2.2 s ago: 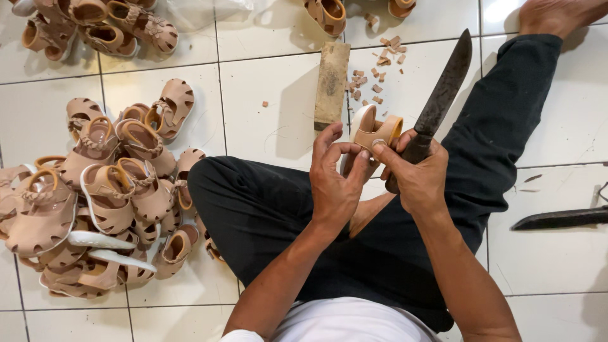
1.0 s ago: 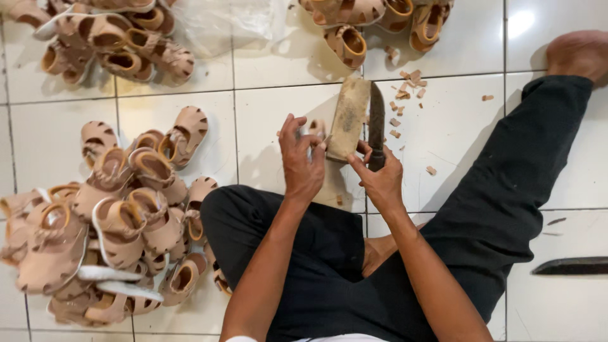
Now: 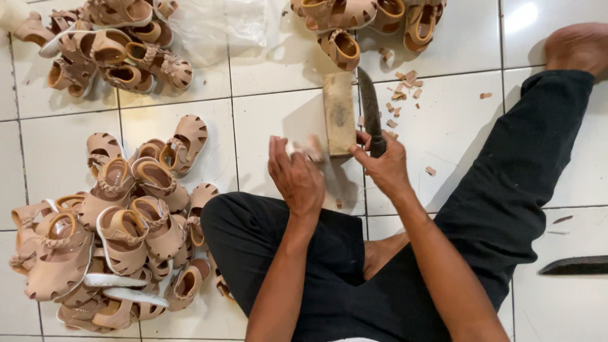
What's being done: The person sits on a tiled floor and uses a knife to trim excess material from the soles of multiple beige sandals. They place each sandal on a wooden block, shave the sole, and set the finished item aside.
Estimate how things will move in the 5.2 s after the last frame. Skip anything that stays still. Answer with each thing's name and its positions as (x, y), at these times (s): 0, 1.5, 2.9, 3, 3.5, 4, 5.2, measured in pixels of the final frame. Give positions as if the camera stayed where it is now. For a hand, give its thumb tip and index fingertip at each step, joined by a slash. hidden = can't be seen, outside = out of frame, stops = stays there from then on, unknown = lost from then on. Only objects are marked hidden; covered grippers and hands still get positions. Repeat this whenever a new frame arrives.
beige sandal with white sole: (311, 154) (329, 167) (331, 164) (331, 164) (331, 163) (332, 160) (333, 158)
knife with dark handle: (372, 116) (378, 169) (376, 166) (378, 167) (376, 162) (378, 160) (373, 153)
wooden block: (339, 114) (329, 102) stops
left hand: (308, 159)/(307, 156) (338, 145)/(320, 130) (347, 147)/(321, 127) (347, 147)/(322, 127) (347, 147)/(321, 123) (345, 146)/(321, 120) (347, 143)/(322, 117)
right hand: (354, 147)/(368, 151) (386, 185)/(393, 174) (391, 185)/(394, 161) (392, 185)/(394, 162) (389, 181)/(394, 159) (391, 178)/(395, 156) (389, 172)/(392, 151)

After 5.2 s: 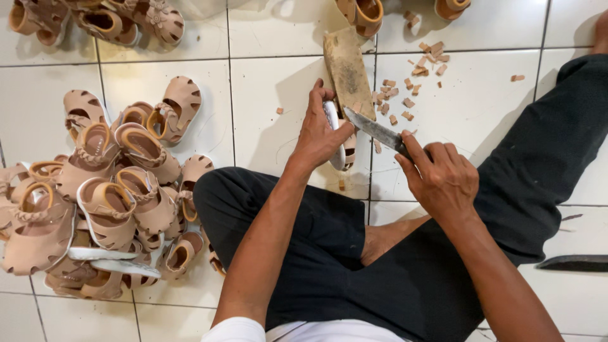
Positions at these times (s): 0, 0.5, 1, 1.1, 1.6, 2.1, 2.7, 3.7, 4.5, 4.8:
beige sandal with white sole: (340, 138) (340, 137) (340, 136) (340, 137) (339, 137) (340, 136) (339, 136) (338, 134) (337, 131) (318, 153)
knife with dark handle: (386, 136) (388, 136) (392, 138) (392, 139) (388, 135) (380, 126) (377, 121) (392, 122) (398, 125) (399, 139)
left hand: (357, 122)/(331, 90) (357, 121)/(332, 89) (356, 121)/(332, 89) (356, 122)/(331, 89) (355, 123)/(332, 88) (355, 120)/(333, 88) (353, 121)/(332, 87) (352, 113)/(323, 87) (350, 113)/(312, 91) (317, 149)/(307, 116)
right hand: (401, 158)/(408, 135) (401, 155)/(409, 132) (405, 159)/(413, 137) (405, 159)/(413, 137) (398, 154)/(406, 131) (394, 149)/(401, 124) (389, 142)/(397, 119) (398, 132)/(402, 119) (417, 147)/(414, 147) (403, 169)/(393, 163)

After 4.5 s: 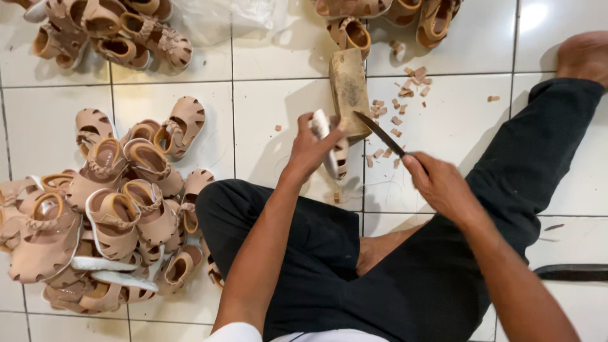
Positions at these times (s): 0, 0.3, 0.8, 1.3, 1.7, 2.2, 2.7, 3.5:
beige sandal with white sole: (332, 146) (314, 165) (196, 194) (110, 232) (109, 229) hidden hidden hidden
knife with dark handle: (388, 141) (388, 153) (378, 166) (433, 195) outside (504, 113) (396, 94) (397, 71)
left hand: (343, 129)/(309, 109) (313, 162)/(303, 132) (186, 193)/(162, 176) (145, 237)/(85, 223) (143, 241)/(105, 223) (176, 204)/(165, 172) (298, 51)/(300, 16) (301, 13)/outside
right hand: (405, 160)/(403, 161) (392, 180)/(384, 175) (374, 199)/(373, 189) (421, 240)/(425, 223) outside (509, 168)/(537, 146) (389, 110)/(404, 102) outside

